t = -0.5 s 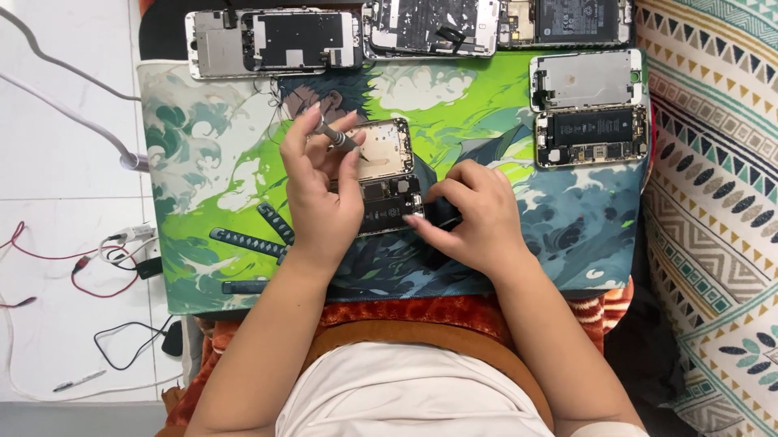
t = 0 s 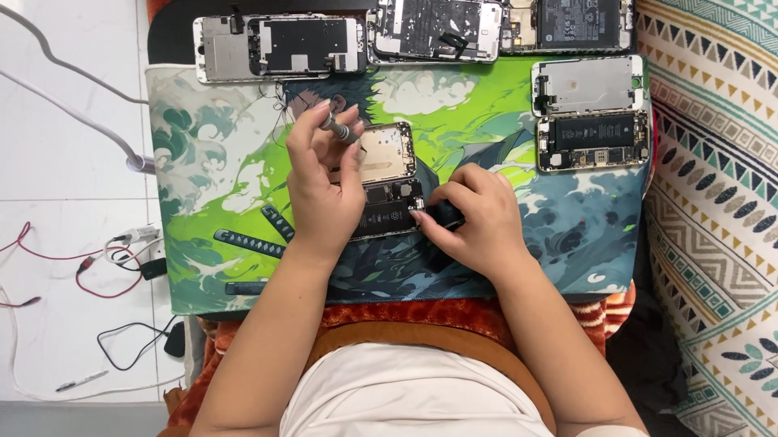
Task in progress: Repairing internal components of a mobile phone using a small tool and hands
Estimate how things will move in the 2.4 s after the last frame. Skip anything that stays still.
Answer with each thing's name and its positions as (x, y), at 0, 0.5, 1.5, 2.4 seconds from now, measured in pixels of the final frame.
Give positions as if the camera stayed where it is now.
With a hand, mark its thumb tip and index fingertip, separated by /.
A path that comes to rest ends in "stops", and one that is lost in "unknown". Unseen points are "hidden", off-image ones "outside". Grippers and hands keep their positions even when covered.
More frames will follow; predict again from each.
small silver precision screwdriver: (342, 130) (370, 157) (378, 162) (379, 164)
left hand: (354, 145)/(322, 106) (389, 169)/(333, 125) (402, 174)/(339, 134) (400, 177)/(340, 136)
right hand: (418, 211)/(433, 203) (426, 198)/(430, 187) (432, 194)/(433, 187) (433, 194)/(433, 181)

